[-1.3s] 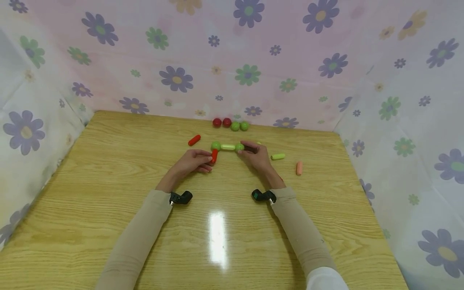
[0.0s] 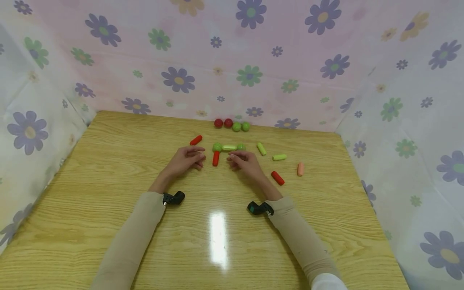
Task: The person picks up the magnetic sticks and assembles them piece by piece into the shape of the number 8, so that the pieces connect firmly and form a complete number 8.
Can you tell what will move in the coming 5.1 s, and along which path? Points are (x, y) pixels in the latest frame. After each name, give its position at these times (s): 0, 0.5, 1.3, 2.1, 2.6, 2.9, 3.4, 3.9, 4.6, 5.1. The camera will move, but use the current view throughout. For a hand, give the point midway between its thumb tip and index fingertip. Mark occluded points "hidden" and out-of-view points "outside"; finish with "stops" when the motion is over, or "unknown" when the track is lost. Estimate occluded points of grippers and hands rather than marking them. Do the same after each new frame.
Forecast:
dark red magnetic ball: (218, 123) (218, 123) (218, 123) (218, 123) (218, 123) (219, 122) (218, 124) (215, 125) (213, 133) (212, 133)
left hand: (208, 153) (210, 146) (213, 134) (218, 126) (221, 122) (223, 120) (222, 122) (219, 124) (216, 131) (214, 132)
right hand: (234, 155) (226, 157) (223, 156) (221, 158) stops

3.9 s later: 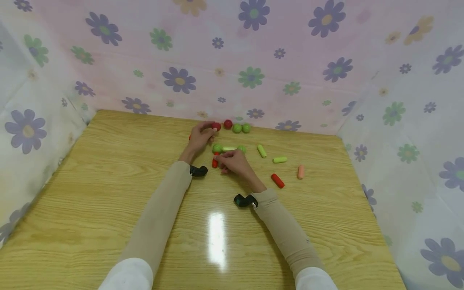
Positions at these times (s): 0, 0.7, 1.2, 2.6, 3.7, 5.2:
dark red magnetic ball: (216, 126) (213, 134) (212, 134) (208, 152) (211, 164) (213, 165)
left hand: (219, 125) (216, 133) (215, 133) (211, 151) (216, 164) (217, 165)

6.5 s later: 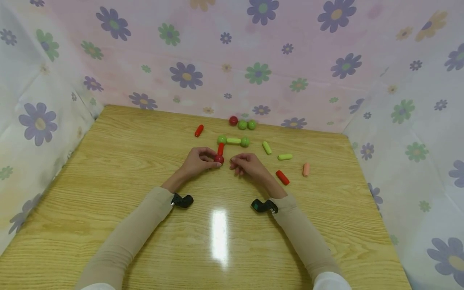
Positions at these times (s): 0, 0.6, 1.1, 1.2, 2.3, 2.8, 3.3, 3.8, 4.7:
red magnetic stick: (283, 177) (283, 177) hidden hidden (281, 177) (279, 178) (276, 172) (266, 170) (241, 161)
right hand: (235, 161) (246, 171) (263, 176) (269, 173) (287, 180) (285, 181) (283, 174) (272, 171) (248, 163)

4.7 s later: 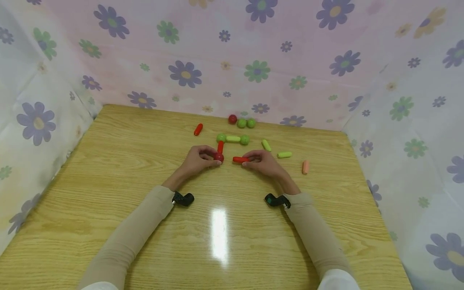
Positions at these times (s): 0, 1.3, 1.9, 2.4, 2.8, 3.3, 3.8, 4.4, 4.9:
red magnetic stick: (241, 160) (231, 159) stops
right hand: (247, 162) (239, 160) (240, 160) (241, 159) (246, 156) (256, 140) (261, 123) (255, 120) (258, 123)

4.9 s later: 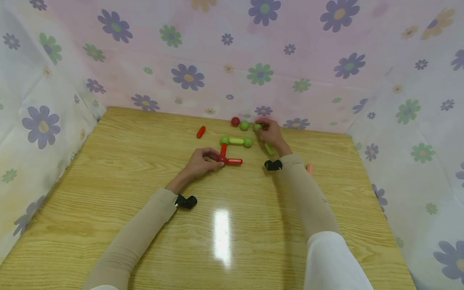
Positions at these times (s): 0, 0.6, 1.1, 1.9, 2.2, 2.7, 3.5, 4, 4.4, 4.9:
green magnetic ball: (257, 127) (261, 127) (257, 134) (252, 154) (251, 156) (251, 160) (251, 161) stops
right hand: (261, 126) (265, 125) (263, 132) (258, 153) (257, 154) (257, 158) stops

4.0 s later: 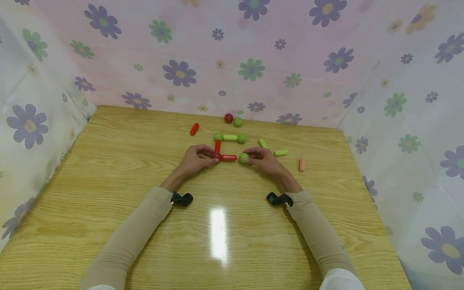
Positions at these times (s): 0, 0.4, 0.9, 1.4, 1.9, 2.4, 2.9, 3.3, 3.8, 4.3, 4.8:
right hand: (249, 156) (249, 157) (248, 157) (248, 157) (254, 154) (262, 143) (270, 134) (267, 138) (266, 142) stops

